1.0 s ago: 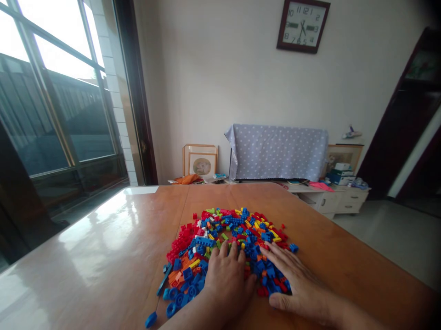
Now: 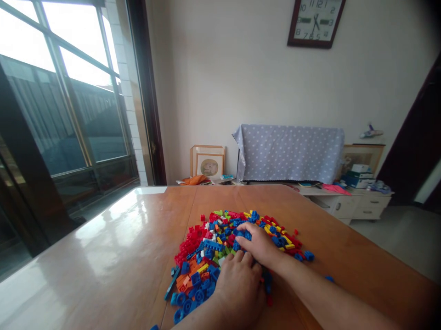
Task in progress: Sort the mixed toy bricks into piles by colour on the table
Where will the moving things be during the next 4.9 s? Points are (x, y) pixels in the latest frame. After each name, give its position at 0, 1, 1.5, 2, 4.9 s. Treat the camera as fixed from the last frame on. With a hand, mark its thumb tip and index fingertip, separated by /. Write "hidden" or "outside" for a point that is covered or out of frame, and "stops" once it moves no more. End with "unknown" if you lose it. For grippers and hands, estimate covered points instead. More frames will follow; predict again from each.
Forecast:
pile of mixed-colour toy bricks: (226, 252) (221, 253) (211, 262) (215, 260) (235, 249)
left hand: (265, 287)/(261, 276) (279, 304)/(286, 288) unknown
right hand: (239, 239)/(237, 231) (247, 224)/(245, 220) (199, 264)/(194, 252) (235, 255)/(231, 252) (283, 226)/(276, 226)

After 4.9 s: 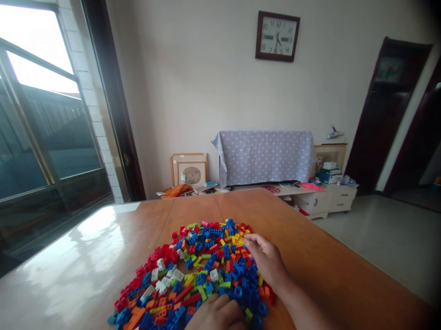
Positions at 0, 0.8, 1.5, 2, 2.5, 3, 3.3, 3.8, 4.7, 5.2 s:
pile of mixed-colour toy bricks: (200, 272) (201, 279) (192, 295) (188, 300) (183, 302) (201, 298) (196, 307) (203, 292) (216, 280) (209, 278)
left hand: (247, 327)/(240, 327) outside/(253, 321) outside (232, 309)/(235, 307) (211, 290)/(218, 277) (147, 238)/(159, 231) (102, 252)/(124, 241) outside/(152, 307) (200, 236)/(189, 223) (137, 263)/(140, 266)
right hand: (249, 240)/(245, 239) (255, 236)/(252, 232) (310, 228)/(304, 224) (299, 293)/(298, 295) (215, 266)/(212, 262) (210, 303)/(201, 300) (206, 325)/(199, 309) outside/(191, 302) (213, 289)/(207, 273) (201, 327)/(199, 284)

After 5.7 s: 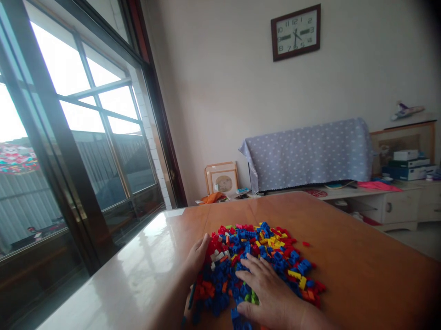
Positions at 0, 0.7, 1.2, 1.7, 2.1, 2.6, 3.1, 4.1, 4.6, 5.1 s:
pile of mixed-colour toy bricks: (249, 269) (252, 274) (249, 268) (253, 261) (249, 266) (253, 273) (248, 274) (257, 260) (251, 265) (253, 258)
left hand: (209, 234)/(217, 241) (243, 237)/(253, 239) (206, 220)/(208, 224) (228, 220)/(229, 228) (237, 226)/(237, 234) (260, 258)/(258, 259) (231, 268)/(236, 265) (253, 228)/(247, 231) (253, 247)/(252, 249) (238, 210)/(235, 219)
right hand: (242, 313)/(236, 275) (251, 271)/(249, 270) (248, 277)/(244, 257) (246, 281)/(245, 256) (249, 278)/(246, 256) (265, 253)/(257, 242) (265, 251)/(259, 245) (261, 258)/(261, 242) (267, 260)/(260, 244) (282, 228)/(278, 228)

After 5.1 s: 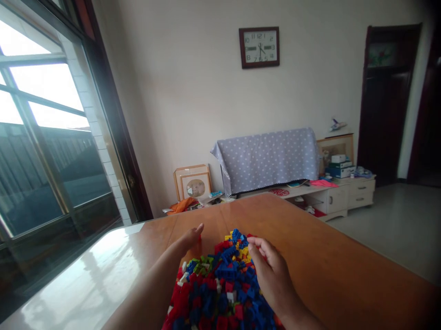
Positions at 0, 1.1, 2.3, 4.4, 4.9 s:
pile of mixed-colour toy bricks: (222, 286) (240, 299) outside (215, 326) (224, 314)
left hand: (206, 223)/(203, 233) (251, 271)/(247, 266) outside (175, 290)/(172, 276) (177, 292)/(179, 275)
right hand: (252, 246)/(249, 244) (270, 235)/(267, 237) (207, 327)/(204, 297) (237, 261)/(237, 254) (244, 248)/(241, 247)

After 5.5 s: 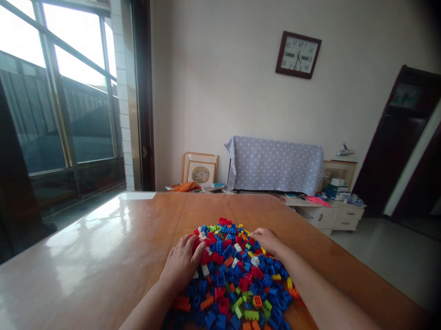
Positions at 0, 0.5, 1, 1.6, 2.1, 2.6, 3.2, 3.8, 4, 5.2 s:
pile of mixed-colour toy bricks: (232, 277) (231, 279) (233, 279) (230, 277) (226, 280) (228, 281) (226, 279) (229, 279) (230, 277) (234, 266)
left hand: (202, 247)/(201, 238) (204, 246)/(201, 238) (204, 245)/(202, 238) (205, 247)/(201, 239) (205, 249)/(204, 240) (212, 255)/(215, 243) (178, 231)/(184, 231) (188, 233)/(192, 239) (202, 242)/(201, 237) (215, 254)/(215, 241)
right hand: (250, 234)/(254, 240) (239, 232)/(236, 234) unknown

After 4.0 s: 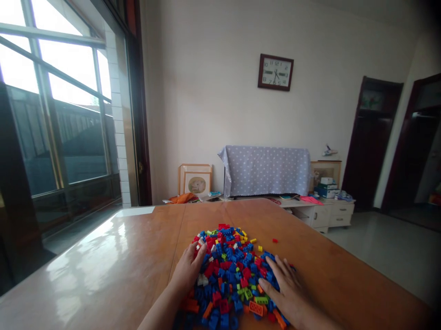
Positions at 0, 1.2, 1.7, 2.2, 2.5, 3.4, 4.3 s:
pile of mixed-colour toy bricks: (232, 277) (235, 266) (231, 271) (232, 266) (233, 260) (239, 257) (246, 252)
left hand: (205, 247)/(203, 243) (217, 256)/(216, 245) (186, 236)/(190, 239) (196, 220)/(197, 226) (209, 218)/(208, 225) (232, 221)/(233, 229) unknown
right hand: (265, 279)/(269, 259) (263, 234)/(257, 233) (266, 235)/(263, 242) (262, 236)/(257, 240) (265, 233)/(259, 235) (265, 230)/(260, 235) (265, 229)/(261, 232)

